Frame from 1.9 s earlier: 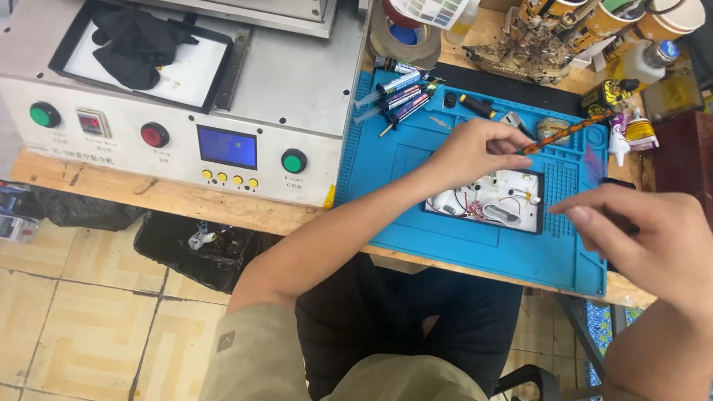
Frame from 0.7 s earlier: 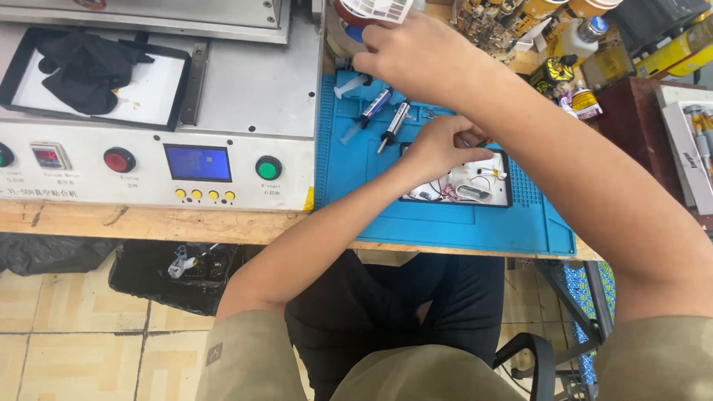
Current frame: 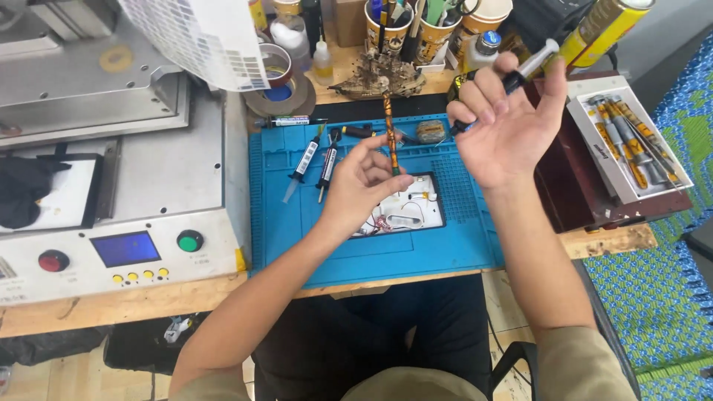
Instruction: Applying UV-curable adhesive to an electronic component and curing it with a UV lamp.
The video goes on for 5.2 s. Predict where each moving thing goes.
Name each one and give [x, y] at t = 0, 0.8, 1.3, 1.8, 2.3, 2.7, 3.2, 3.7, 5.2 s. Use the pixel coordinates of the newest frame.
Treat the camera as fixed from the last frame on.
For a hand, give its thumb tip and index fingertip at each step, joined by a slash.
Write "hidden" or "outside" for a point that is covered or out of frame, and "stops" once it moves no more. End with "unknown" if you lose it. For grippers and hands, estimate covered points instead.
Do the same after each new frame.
orange-and-black screwdriver with skull top: [391, 136] [398, 149] [390, 152] [390, 168] [398, 166] [402, 167] [396, 164] [400, 168] [412, 179]
black adhesive syringe with clear plunger: [513, 81] [538, 143] [548, 149] [539, 178] [526, 178] [526, 178] [530, 176] [525, 175] [527, 193]
left hand: [409, 180]/[394, 138] [419, 194]/[416, 146] [418, 200]/[426, 156] [420, 209]/[432, 174] [427, 222]/[422, 173] [427, 225]/[419, 177] [422, 204]/[427, 157] [425, 211]/[430, 155] [434, 228]/[439, 189]
right hand: [550, 70]/[511, 78] [601, 137]/[539, 169] [613, 154]/[555, 180] [580, 176]/[550, 207] [577, 170]/[533, 207] [573, 178]/[538, 205] [576, 176]/[540, 204] [579, 171]/[535, 204] [560, 182]/[535, 223]

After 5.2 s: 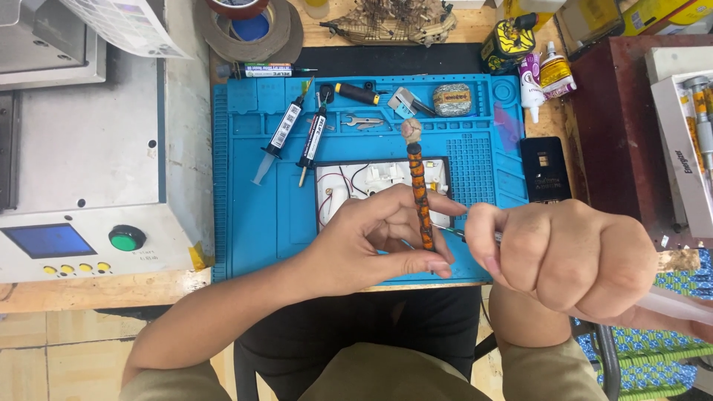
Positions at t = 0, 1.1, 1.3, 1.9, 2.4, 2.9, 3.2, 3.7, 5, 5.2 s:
left hand: [441, 270]/[456, 210] [443, 272]/[459, 215] [444, 272]/[458, 214] [442, 266]/[460, 205] [444, 267]/[467, 205] [443, 267]/[468, 199] [442, 266]/[469, 196] stops
right hand: [696, 311]/[595, 304] [568, 297]/[591, 302] [599, 297]/[593, 304] [633, 304]/[590, 298] [647, 308]/[590, 304] [651, 306]/[592, 303] [667, 310]/[592, 302] [616, 301]/[593, 307] [607, 297]/[599, 305] [620, 297]/[600, 302]

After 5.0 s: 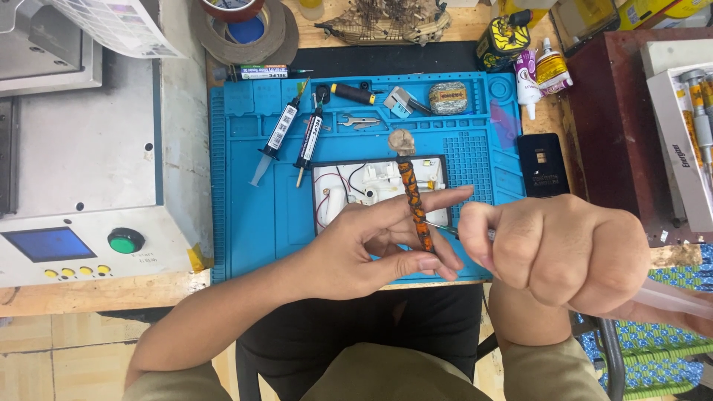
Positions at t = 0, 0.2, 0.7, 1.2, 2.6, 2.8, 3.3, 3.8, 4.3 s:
right hand: [595, 292]/[591, 300] [607, 292]/[592, 298] [652, 276]/[594, 291] [602, 281]/[590, 292] [643, 295]/[591, 293] [577, 290]/[594, 297] [600, 294]/[590, 294] [574, 293]/[591, 293] [596, 295]/[587, 291]

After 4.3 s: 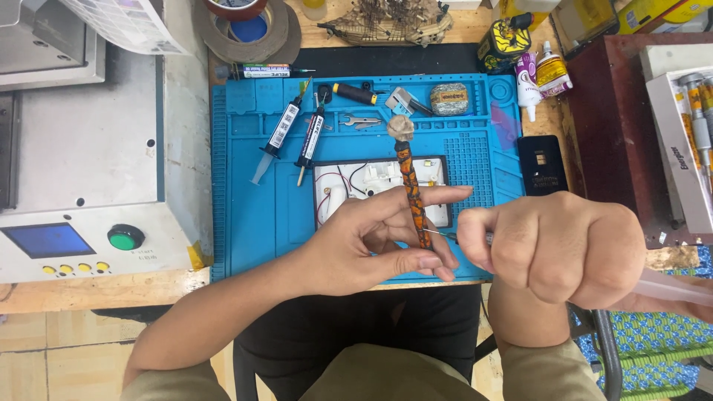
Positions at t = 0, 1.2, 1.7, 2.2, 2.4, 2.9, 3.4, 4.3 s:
orange-and-black screwdriver with skull top: [412, 187] [414, 188] [415, 188] [416, 189] [416, 189] [414, 186] [413, 184] [398, 149]
black adhesive syringe with clear plunger: [600, 274] [616, 252] [602, 257] [607, 252] [607, 252] [602, 253] [597, 259] [672, 104]
left hand: [435, 263]/[464, 191] [435, 261]/[462, 186] [434, 264]/[464, 186] [436, 266]/[463, 188] [436, 266]/[464, 189] [435, 261]/[465, 183] [434, 257]/[464, 182] [420, 214]/[416, 119]
right hand: [597, 291]/[587, 290] outside/[602, 276] [707, 277]/[590, 280] [702, 275]/[594, 276] outside/[593, 275] outside/[587, 279] [653, 281]/[583, 283] outside

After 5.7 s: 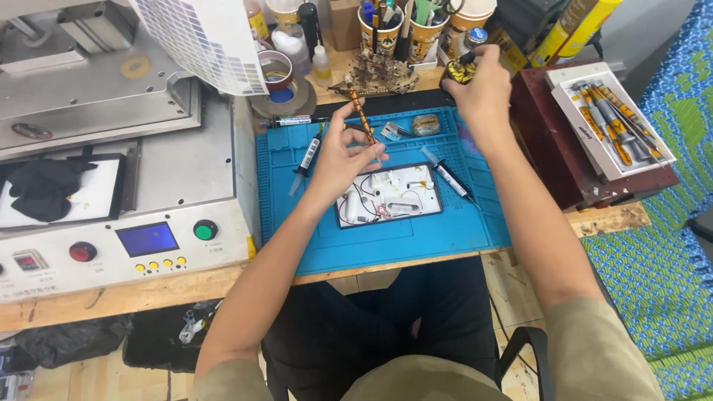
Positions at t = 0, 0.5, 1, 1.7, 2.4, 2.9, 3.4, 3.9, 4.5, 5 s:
orange-and-black screwdriver with skull top: [364, 123] [372, 127] [378, 138] [392, 152] [393, 148] [394, 148] [405, 153] [411, 157] stops
black-and-yellow UV lamp: [461, 72] [404, 118] [410, 119] [412, 124] [416, 124] [421, 126] [441, 121] [446, 128] stops
left hand: [381, 145]/[360, 102] [394, 160]/[371, 117] [399, 165]/[378, 130] [407, 176]/[396, 139] [408, 177]/[398, 136] [407, 178]/[396, 137] [420, 188]/[410, 145] [424, 192]/[416, 149] stops
right hand: [443, 82]/[475, 55] [413, 125]/[419, 86] [410, 130]/[418, 93] [408, 134]/[415, 95] [410, 132]/[416, 95] [418, 131]/[420, 96] [444, 134]/[445, 92] [451, 152]/[438, 102] [453, 147]/[441, 100] [456, 143]/[443, 98]

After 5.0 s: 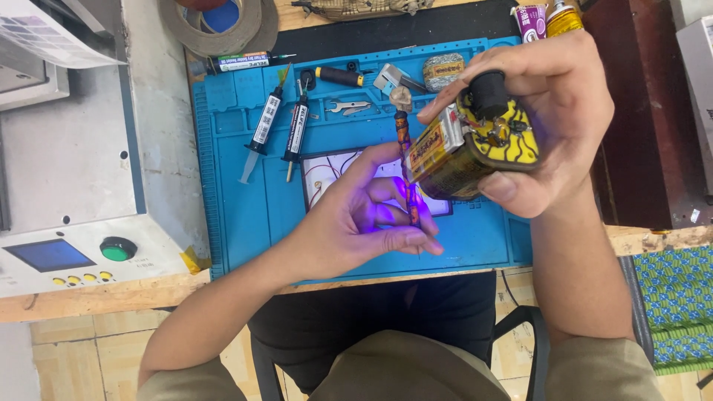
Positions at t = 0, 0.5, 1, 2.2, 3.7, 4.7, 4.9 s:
black-and-yellow UV lamp: [474, 143] [472, 157] [469, 149] [454, 141] [421, 133] [425, 124] [428, 124]
left hand: [421, 241]/[422, 152] [419, 245]/[415, 156] [420, 244]/[413, 153] [421, 233]/[407, 145] [414, 207]/[404, 146] [416, 210]/[404, 141] [415, 211]/[406, 140]
right hand: [484, 176]/[472, 71] [483, 193]/[470, 86] [474, 191]/[457, 93] [460, 184]/[455, 77] [414, 162]/[415, 84] [426, 150]/[427, 71] [425, 151]/[429, 71]

